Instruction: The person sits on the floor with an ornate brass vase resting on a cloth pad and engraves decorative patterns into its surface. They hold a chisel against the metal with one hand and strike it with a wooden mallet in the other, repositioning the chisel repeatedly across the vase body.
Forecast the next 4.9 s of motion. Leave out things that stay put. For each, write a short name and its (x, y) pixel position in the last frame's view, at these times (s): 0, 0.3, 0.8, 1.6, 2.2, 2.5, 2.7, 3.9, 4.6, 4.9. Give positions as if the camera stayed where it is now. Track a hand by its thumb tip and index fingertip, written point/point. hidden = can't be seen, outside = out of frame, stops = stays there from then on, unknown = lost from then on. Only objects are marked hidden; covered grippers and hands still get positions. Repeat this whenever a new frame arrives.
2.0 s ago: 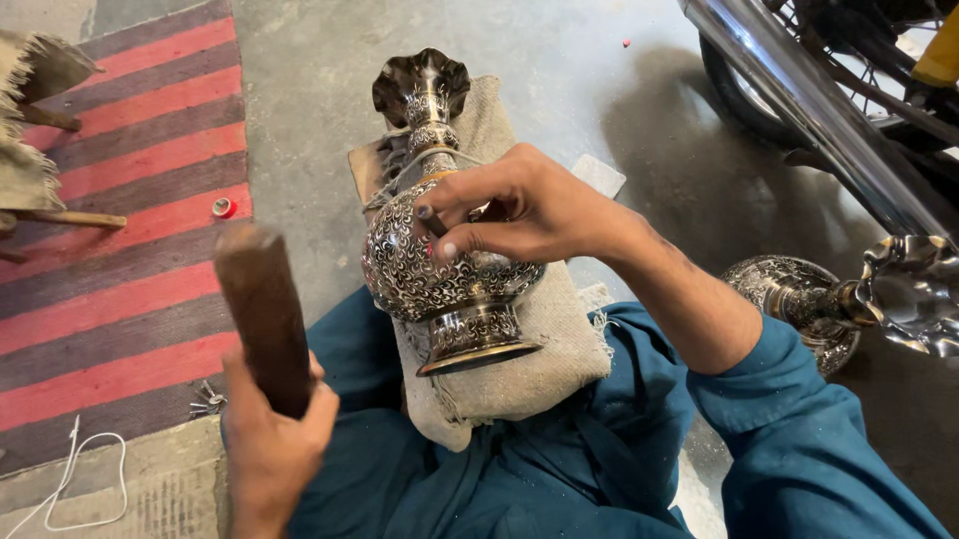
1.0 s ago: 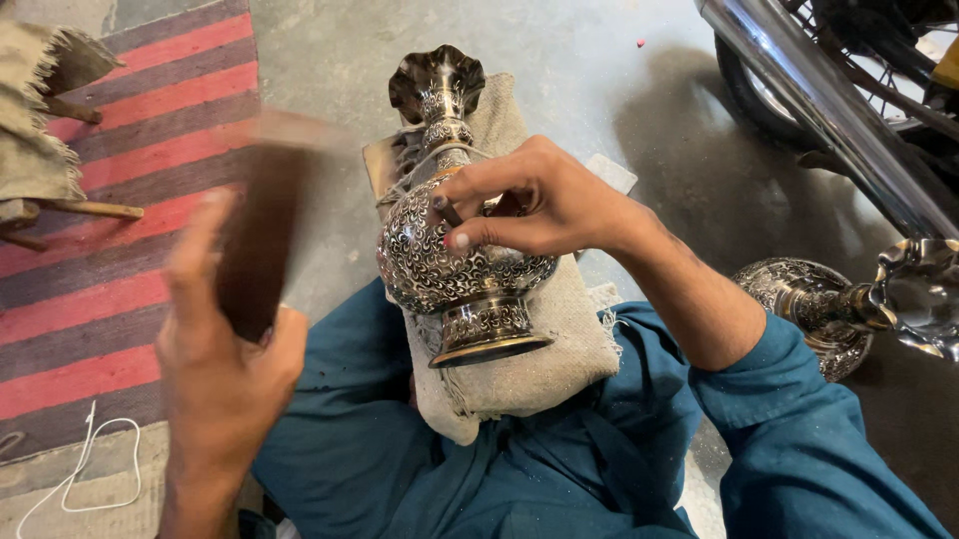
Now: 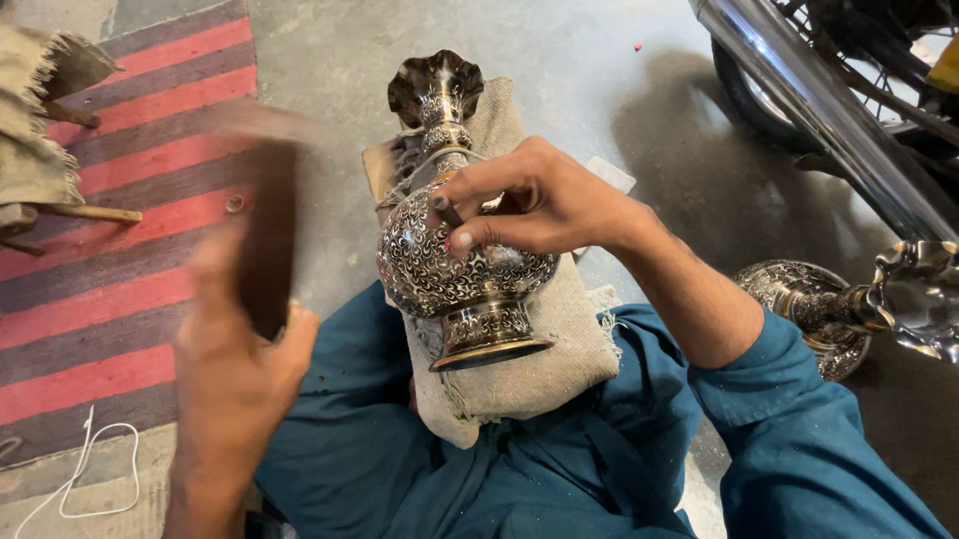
dark wooden mallet stick: (262, 240) (325, 234) (285, 246) (259, 206) (292, 223) (300, 252) (198, 218) (305, 356) (338, 474) (335, 486)
small metal chisel: (450, 214) (461, 202) (455, 213) (441, 206) (443, 213) (432, 225) (420, 227) (544, 172) (538, 289) (512, 302)
ornate engraved brass vase: (463, 238) (463, 238) (463, 238) (463, 238) (463, 238) (463, 238) (463, 238) (463, 238) (448, 249) (446, 250)
left hand: (297, 313)/(273, 220) (299, 292)/(273, 201) (290, 296)/(240, 204) (305, 287)/(246, 200) (288, 290)/(241, 184) (276, 302)/(251, 206) (264, 302)/(216, 206) (312, 410)/(291, 376) (400, 409)/(416, 365) (398, 392)/(404, 366)
right hand: (459, 245)/(429, 208) (470, 234)/(436, 196) (469, 243)/(434, 207) (449, 238)/(428, 199) (455, 244)/(432, 213) (439, 256)/(412, 223) (434, 258)/(401, 216) (532, 183)/(530, 160) (543, 294)/(547, 266) (515, 323)/(500, 291)

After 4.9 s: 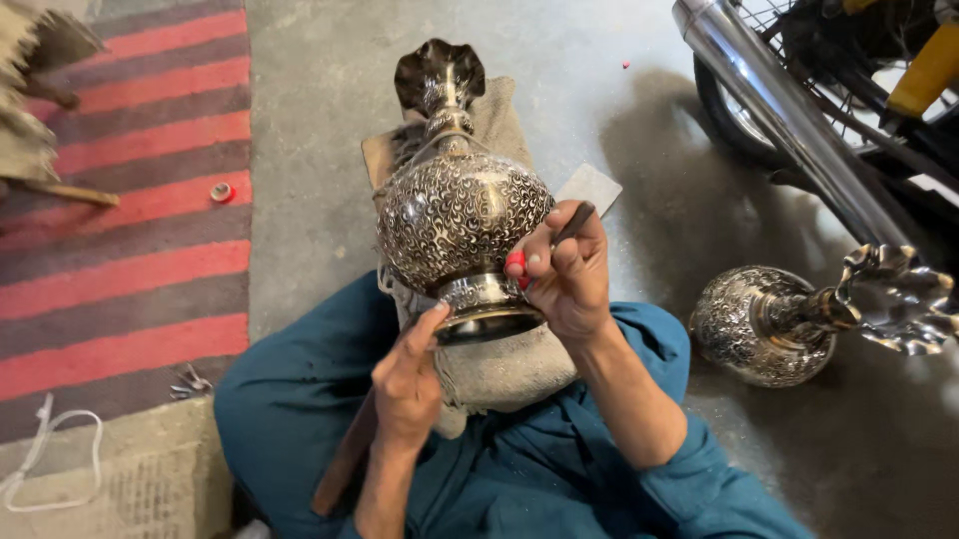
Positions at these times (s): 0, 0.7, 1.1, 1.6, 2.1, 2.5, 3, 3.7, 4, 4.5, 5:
dark wooden mallet stick: (357, 434) (369, 435) (384, 449) (347, 398) (355, 359) (372, 342) (336, 336) (347, 322) (361, 321) (370, 333) (401, 323)
small metal chisel: (566, 231) (541, 177) (479, 244) (464, 276) (471, 273) (476, 269) (467, 272) (473, 256) (471, 260) (485, 260) hidden
left hand: (425, 339)/(437, 306) outside (408, 479)/(378, 433) (387, 452)/(346, 415) (363, 410)/(299, 364) (339, 385)/(311, 340) (321, 378)/(291, 353) (338, 372)/(285, 326) (329, 366)/(305, 312) (394, 387)/(329, 328) (362, 358)/(347, 306)
right hand: (570, 251)/(552, 221) (540, 202)/(538, 151) (490, 269)/(466, 238) (474, 285)/(449, 266) (474, 288)/(457, 272) (478, 285)/(472, 268) (475, 288)/(460, 270) (473, 274)/(456, 254) (476, 276)/(454, 255) (482, 275)/(470, 255) (492, 273)/(483, 257)

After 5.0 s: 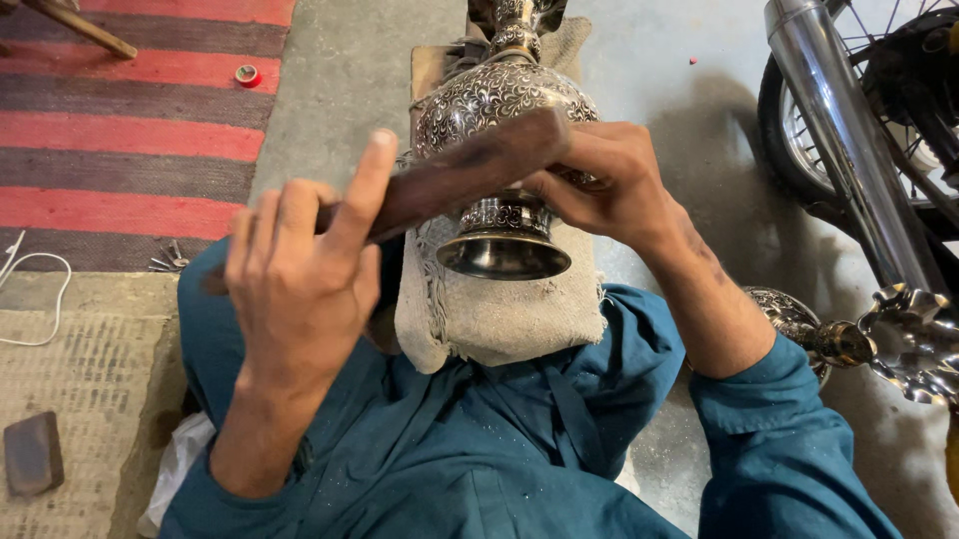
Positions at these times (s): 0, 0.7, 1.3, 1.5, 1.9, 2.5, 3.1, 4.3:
dark wooden mallet stick: (412, 195) (391, 188) (342, 174) (347, 176) (369, 187) (347, 163) (403, 180) (306, 245)
small metal chisel: hidden hidden (510, 163) (506, 164) (505, 164) (522, 150) hidden (644, 90)
left hand: (360, 228)/(365, 139) (338, 202)/(357, 143) (323, 200)/(348, 137) (319, 196)/(315, 126) (319, 203)/(328, 137) (337, 224)/(311, 143) (346, 208)/(344, 117) (384, 283)/(340, 232)
right hand: (516, 180)/(511, 158) (523, 177)/(512, 158) (514, 180)/(502, 153) (509, 183)/(496, 154) (506, 190)/(495, 162) (521, 169)/(508, 136) (518, 183)/(514, 161) (627, 103)/(632, 73)

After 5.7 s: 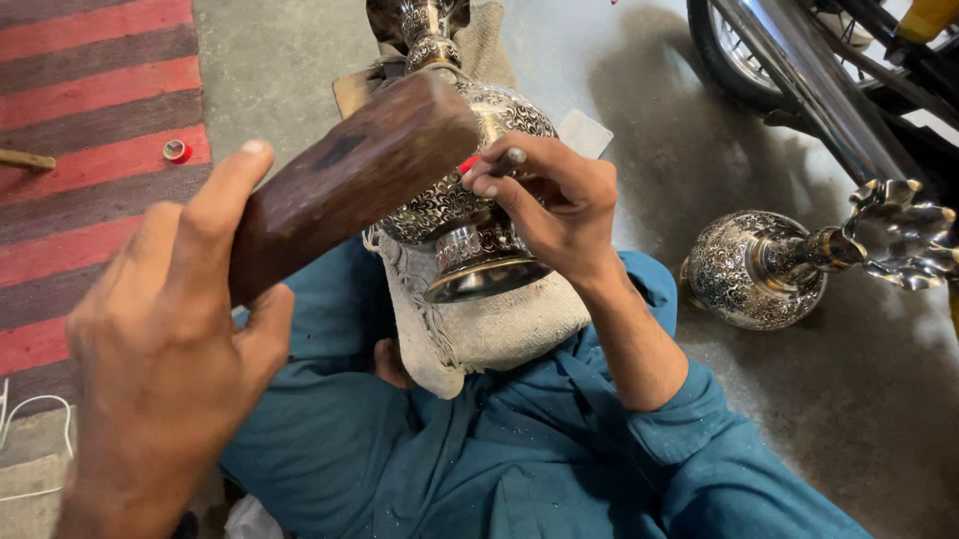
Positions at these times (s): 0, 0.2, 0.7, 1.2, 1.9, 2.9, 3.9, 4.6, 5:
dark wooden mallet stick: (322, 195) (326, 186) (335, 174) (320, 162) (303, 157) (323, 168) (299, 162) (309, 149) (308, 89)
small metal chisel: (505, 163) (509, 160) (507, 160) (505, 160) (506, 160) hidden (529, 147) (489, 133) (493, 131)
left hand: (272, 290)/(249, 149) (241, 237)/(270, 107) (272, 176)/(333, 92) (243, 187)/(291, 89) (206, 167)/(267, 101) (261, 190)/(301, 80) (238, 228)/(236, 109) (277, 244)/(238, 111) (244, 188)/outside
right hand: (486, 178)/(488, 149) (490, 177)/(491, 146) (493, 180)/(494, 161) (482, 176)/(485, 156) (489, 173)/(488, 143) (489, 178)/(494, 153) (509, 158)/(511, 127) (469, 153)/(475, 122) (470, 146)/(479, 115)

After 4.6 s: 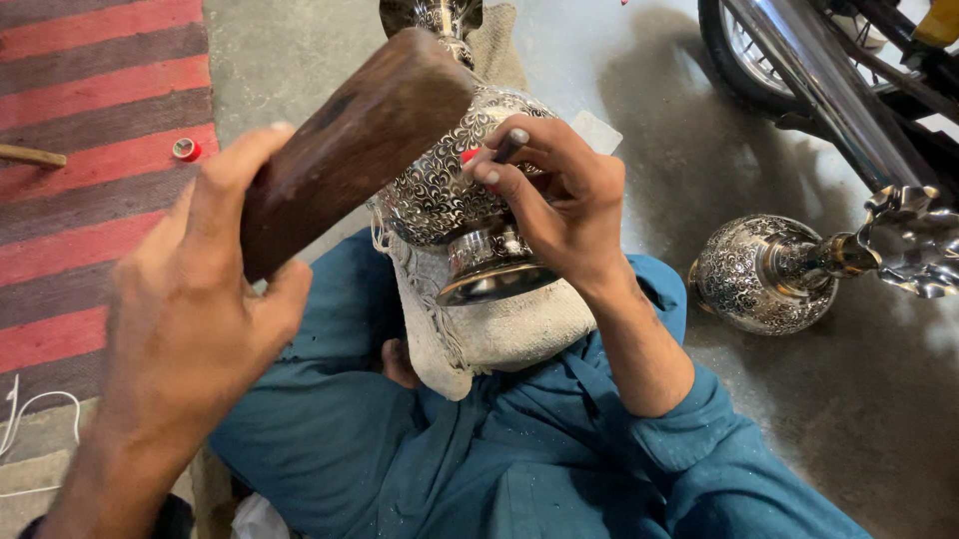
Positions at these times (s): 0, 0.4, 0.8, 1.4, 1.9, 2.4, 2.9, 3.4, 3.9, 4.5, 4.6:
dark wooden mallet stick: (333, 165) (336, 111) (332, 125) (324, 141) (324, 145) (313, 142) (301, 144) (298, 141) (302, 142) (289, 136) (295, 142)
left hand: (299, 255)/(268, 130) (271, 203)/(280, 26) (254, 166)/(308, 25) (246, 196)/(262, 65) (246, 164)/(298, 68) (233, 153)/(280, 73) (221, 163)/(260, 81) (206, 170)/(251, 84) (217, 167)/(249, 84) (257, 213)/(239, 109) (271, 220)/(236, 124)

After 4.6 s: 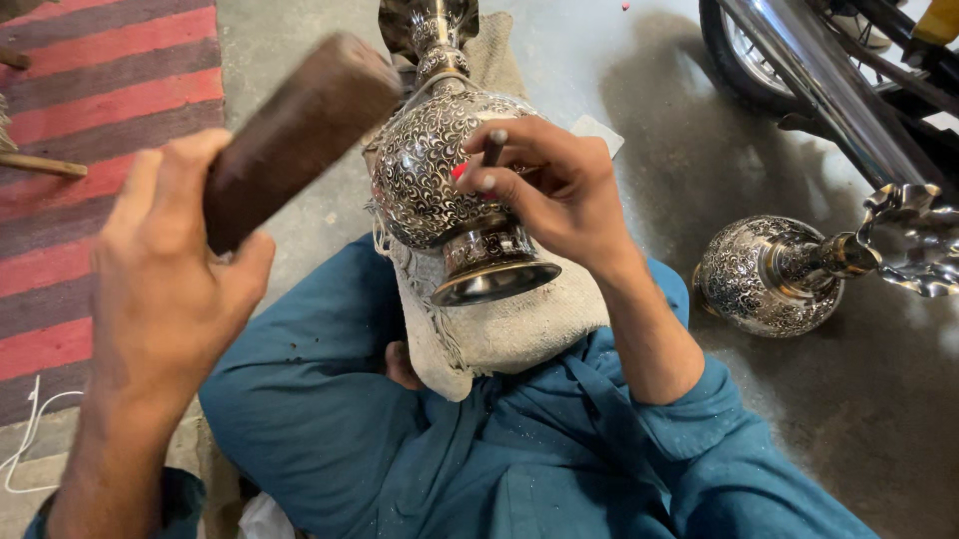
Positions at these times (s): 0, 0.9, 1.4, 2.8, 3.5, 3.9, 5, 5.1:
dark wooden mallet stick: (282, 150) (272, 199) (283, 336) (247, 110) (265, 49) (250, 85) (248, 94) (225, 55)
small metal chisel: (491, 153) (558, 101) (520, 141) (456, 130) stops
left hand: (261, 224)/(224, 134) (245, 264)/(219, 167) (379, 324)/(331, 301) (204, 165)/(235, 14) (217, 182)/(210, 9) (213, 146)/(200, 2) (222, 145)/outside (232, 168)/(212, 14)
right hand: (479, 176)/(470, 147) (531, 116)/(528, 87) (503, 162)/(509, 114) (436, 148)/(441, 111) (438, 151)/(444, 108) (441, 149)/(440, 105) (446, 150)/(438, 108) (450, 150)/(441, 111)

